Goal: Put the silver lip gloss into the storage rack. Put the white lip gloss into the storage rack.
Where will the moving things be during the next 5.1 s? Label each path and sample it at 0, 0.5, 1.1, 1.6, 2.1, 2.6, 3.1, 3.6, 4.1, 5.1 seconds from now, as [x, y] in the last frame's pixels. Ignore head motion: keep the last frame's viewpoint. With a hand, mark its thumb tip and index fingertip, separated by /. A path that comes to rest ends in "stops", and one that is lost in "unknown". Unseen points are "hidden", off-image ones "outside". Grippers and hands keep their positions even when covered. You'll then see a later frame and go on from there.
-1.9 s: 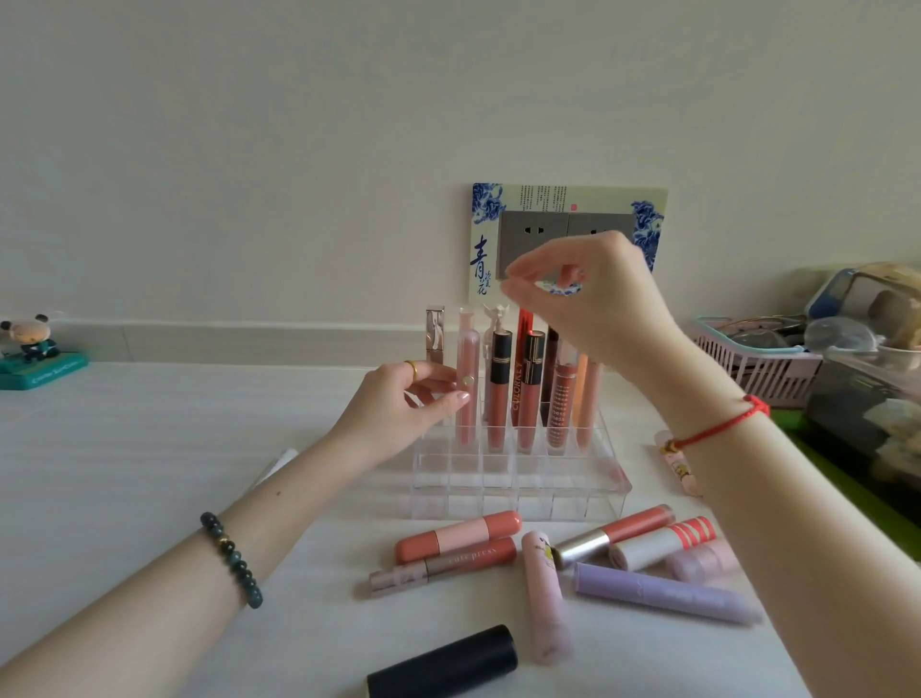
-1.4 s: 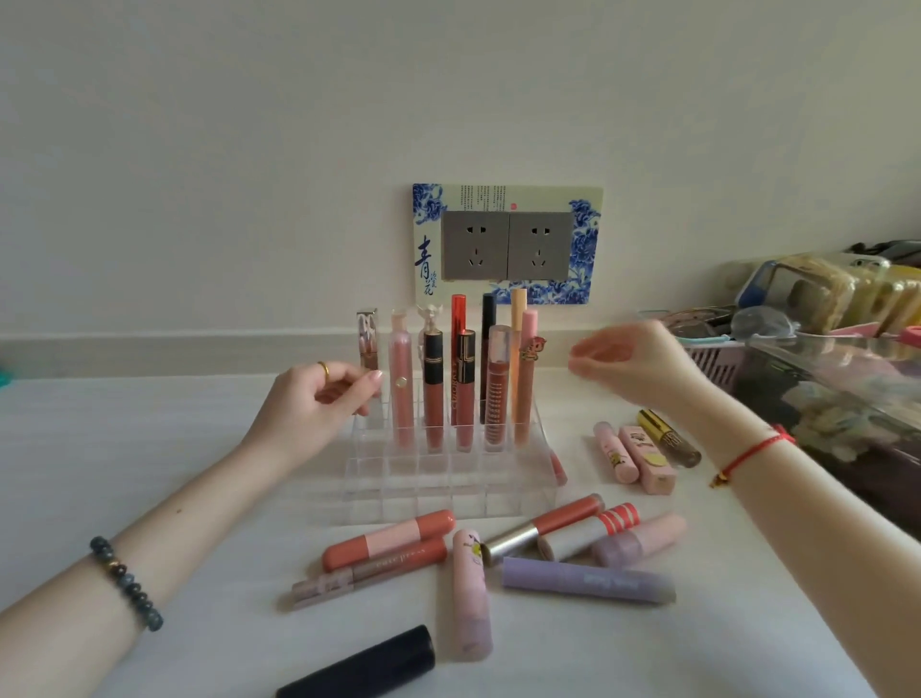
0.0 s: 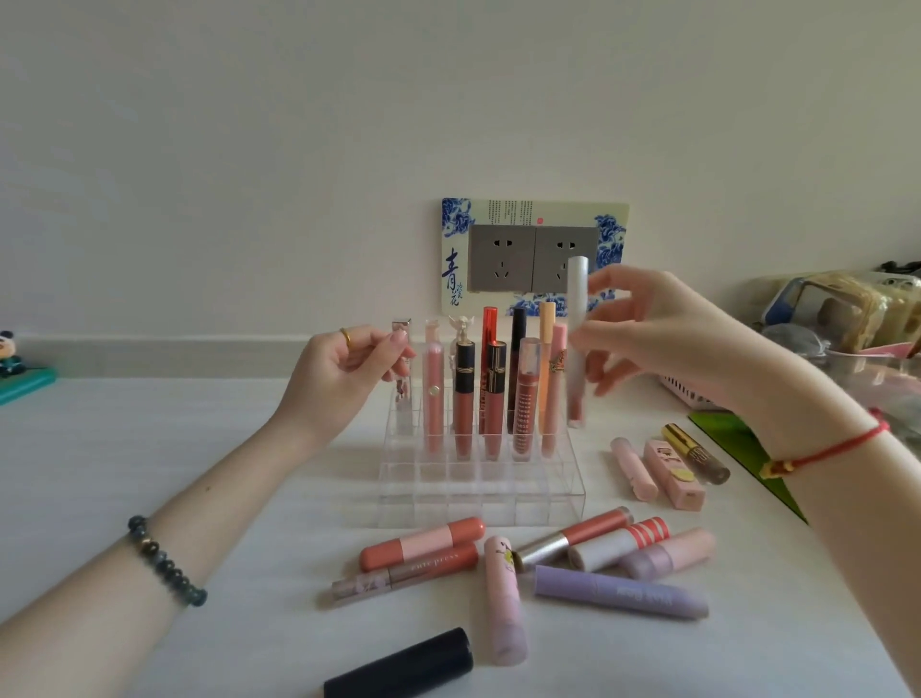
slim frosted silver lip gloss with pink tip: [577, 341] [397, 334] [398, 353] [398, 380] [399, 392] [396, 393] [391, 363] stops
white lip gloss: [205, 504] [205, 504] [205, 504] [205, 504] [205, 504] [205, 504] [205, 504] [205, 504] [200, 520] [257, 457]
left hand: [404, 333]/[417, 357] [396, 352]/[401, 342] [405, 385]/[406, 381] [411, 405]/[409, 398] [412, 414]/[407, 405] [409, 409]/[404, 403] [392, 391]/[388, 370] [371, 403]/[370, 387] [229, 516]/[223, 481] [248, 457]/[256, 428]
right hand: [567, 346]/[559, 305] [400, 307]/[408, 292] [403, 306]/[406, 284] [400, 324]/[398, 315] [398, 338]/[393, 333] [395, 332]/[391, 325] [449, 277]/[438, 267] [489, 447]/[459, 416] [332, 560]/[298, 513] [319, 463]/[309, 443]

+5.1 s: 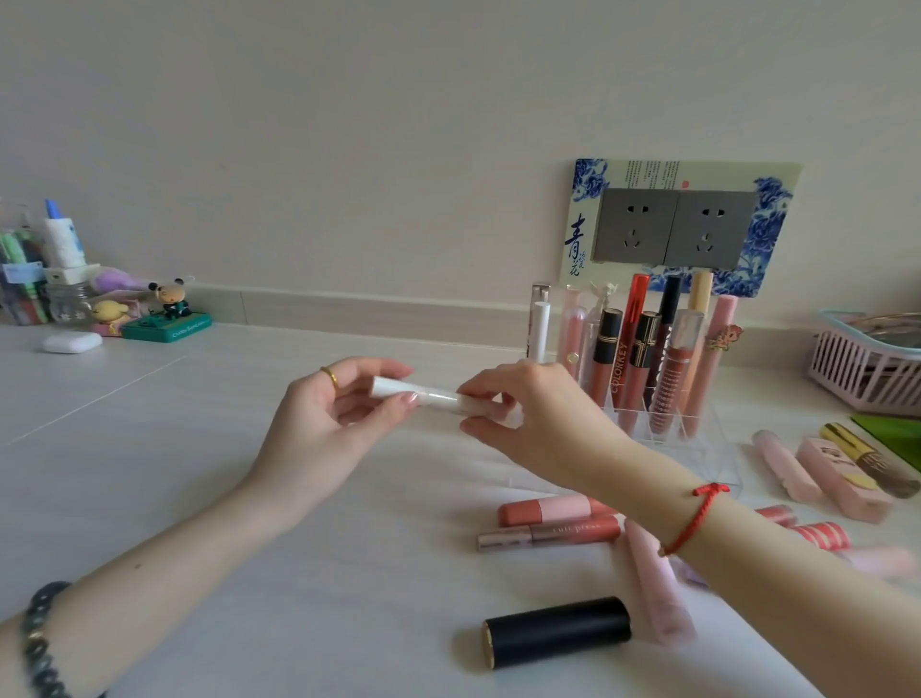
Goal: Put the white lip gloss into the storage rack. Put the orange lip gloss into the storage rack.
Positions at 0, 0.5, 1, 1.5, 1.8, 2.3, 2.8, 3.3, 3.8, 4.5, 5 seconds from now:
white lip gloss: [439, 400] [544, 358] [539, 382] [538, 399] [536, 400] [562, 373] stops
orange lip gloss with silver cap: [733, 522] [733, 522] [733, 522] [733, 522] [733, 522] [733, 522] [730, 528] [728, 533] [739, 488] [616, 367] [599, 388]
left hand: [414, 401]/[417, 376] [543, 339]/[537, 310] [542, 360]/[541, 332] [544, 377]/[540, 348] [541, 380]/[537, 351] [515, 362]/[510, 333] [531, 542]/[526, 481] [520, 545]/[531, 492] [547, 525]/[549, 462] [594, 381]/[596, 360] [565, 390]/[583, 368]
right hand: [463, 417]/[452, 397] [534, 389]/[531, 391] [525, 400]/[524, 388] [528, 397]/[525, 382] [528, 401]/[525, 380] [563, 360]/[560, 324] [599, 520]/[564, 477] [678, 530]/[638, 504] [690, 472]/[654, 430] [590, 333]/[592, 295] [575, 359]/[576, 325]

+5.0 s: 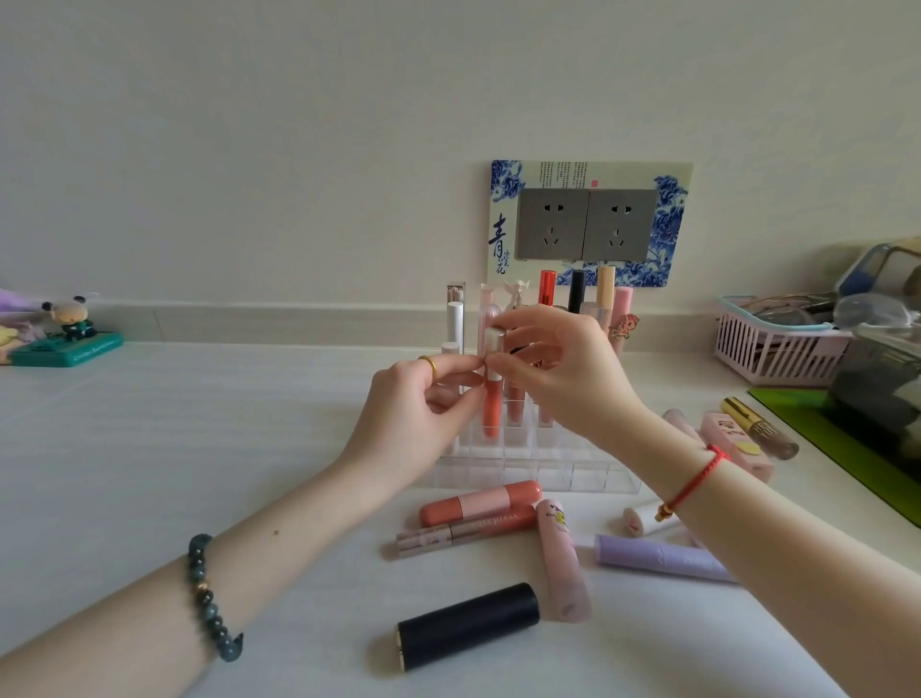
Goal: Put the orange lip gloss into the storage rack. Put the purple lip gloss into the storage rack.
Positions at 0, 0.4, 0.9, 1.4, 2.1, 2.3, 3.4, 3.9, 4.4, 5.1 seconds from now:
purple lip gloss: [671, 558] [671, 558] [671, 558] [671, 558] [684, 555] [687, 563] [575, 345] [541, 368] [532, 393] [521, 395]
left hand: [480, 387]/[494, 364] [478, 396]/[487, 368] [479, 394]/[481, 363] [489, 381]/[495, 374] [654, 559]/[647, 532] [664, 564]/[647, 534] [530, 361]/[552, 340] [508, 393]/[533, 361] [499, 408]/[525, 384] [487, 396]/[511, 373]
right hand: [487, 356]/[486, 323] [484, 367]/[486, 335] [482, 385]/[487, 340] [520, 371]/[525, 320] [647, 580]/[620, 526] [651, 574]/[621, 529] [548, 330]/[557, 290] [524, 357]/[530, 320] [519, 378]/[522, 345] [536, 355]/[546, 325]

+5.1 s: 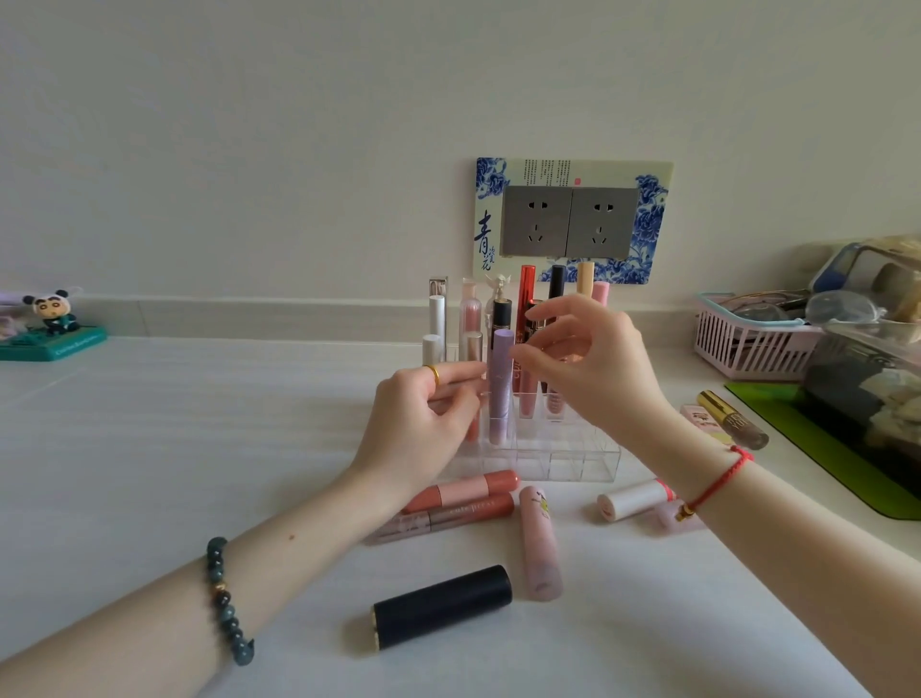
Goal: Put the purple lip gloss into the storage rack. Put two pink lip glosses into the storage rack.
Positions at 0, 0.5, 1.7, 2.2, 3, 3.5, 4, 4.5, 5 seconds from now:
rounded coral lip gloss with pink band: [460, 491] [460, 491] [462, 492] [518, 372] [534, 395] stops
slim pink gradient lip gloss with clear cap: [443, 518] [443, 518] [442, 517] [448, 520] [449, 523] [448, 521] [450, 516] [435, 478] [538, 406]
left hand: [467, 387]/[491, 365] [400, 463]/[422, 439] [412, 523]/[434, 471] [412, 523]/[431, 477] [412, 527]/[432, 494] [410, 528]/[428, 494] [409, 519]/[429, 480] [433, 487]/[430, 410] [545, 443]/[542, 408]
right hand: [515, 347]/[525, 318] [461, 457]/[446, 417] [437, 485]/[415, 460] [502, 364]/[490, 355] [528, 390]/[528, 366] [525, 388]/[527, 369] [524, 353]/[523, 316] [430, 505]/[418, 481] [520, 423]/[518, 410]

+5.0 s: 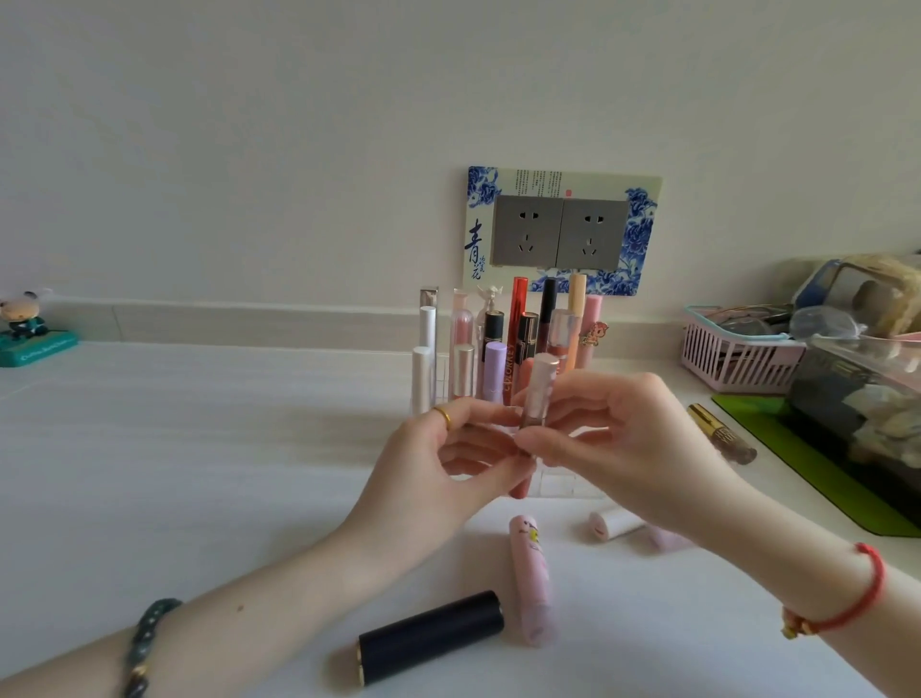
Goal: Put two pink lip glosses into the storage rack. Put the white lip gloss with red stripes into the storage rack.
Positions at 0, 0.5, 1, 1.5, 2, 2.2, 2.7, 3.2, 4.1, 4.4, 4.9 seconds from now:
slim pink gradient lip gloss with clear cap: [532, 425] [603, 357] [562, 399] stops
white lip gloss with red stripes: [617, 522] [617, 522] [617, 522] [617, 522] [617, 522] [617, 522] [617, 522] [638, 516] [620, 373] [596, 394] [590, 416]
left hand: [538, 461]/[536, 426] [504, 459]/[515, 444] [423, 476]/[435, 467] [421, 475]/[436, 472] [421, 475]/[435, 472] [420, 474]/[434, 473] [421, 474]/[436, 471] [421, 473]/[436, 470] [412, 471]/[436, 461] [413, 473]/[438, 461] [413, 473]/[434, 470]
right hand: [514, 442]/[512, 428] [587, 358]/[591, 341] [557, 398]/[551, 382] [551, 408]/[545, 384] [551, 406]/[559, 376] [574, 385]/[580, 354] [632, 475]/[619, 432] [609, 528]/[585, 501] [614, 351]/[615, 314] [593, 376]/[598, 345] [582, 396]/[587, 369]

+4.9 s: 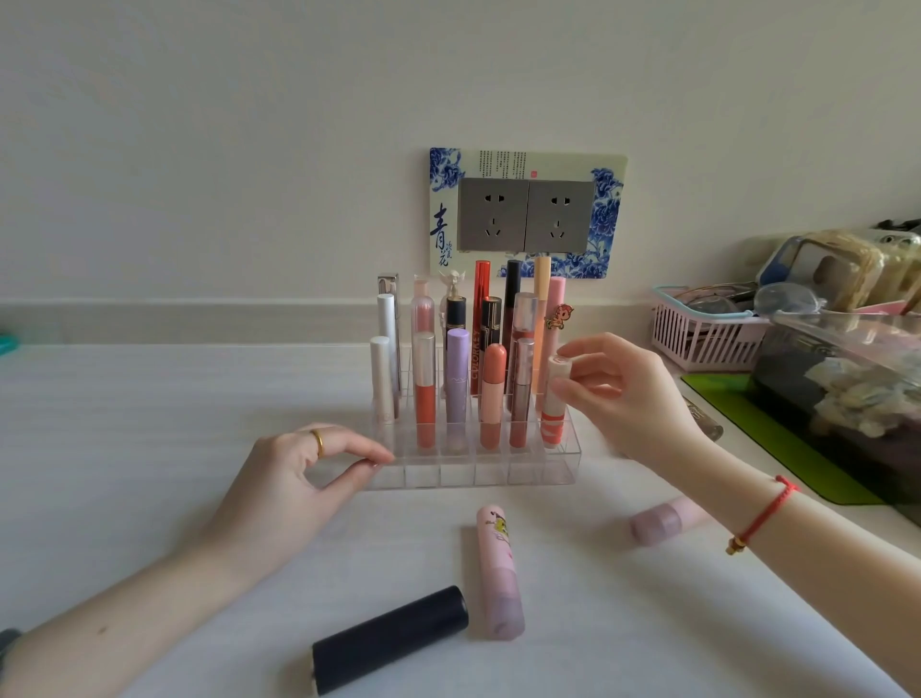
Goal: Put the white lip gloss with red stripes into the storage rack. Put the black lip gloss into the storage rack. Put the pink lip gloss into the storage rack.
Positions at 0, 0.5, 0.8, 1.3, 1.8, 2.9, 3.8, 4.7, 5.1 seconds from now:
black lip gloss: [390, 639] [390, 639] [390, 639] [393, 639] [398, 455] [385, 412] [385, 437] stops
left hand: [376, 469]/[396, 464] [377, 471]/[398, 465] [388, 459]/[400, 454] outside/[434, 582] [403, 500]/[403, 484] [395, 423]/[393, 395] [392, 429]/[391, 405] [453, 525]/[485, 487] [451, 528]/[486, 488]
right hand: [549, 381]/[553, 353] [549, 389]/[559, 345] [528, 370]/[530, 320] [413, 667]/[399, 593] [388, 475]/[379, 436] [386, 412]/[377, 368] [388, 416]/[383, 387] [492, 577]/[459, 580] [495, 603]/[466, 613]

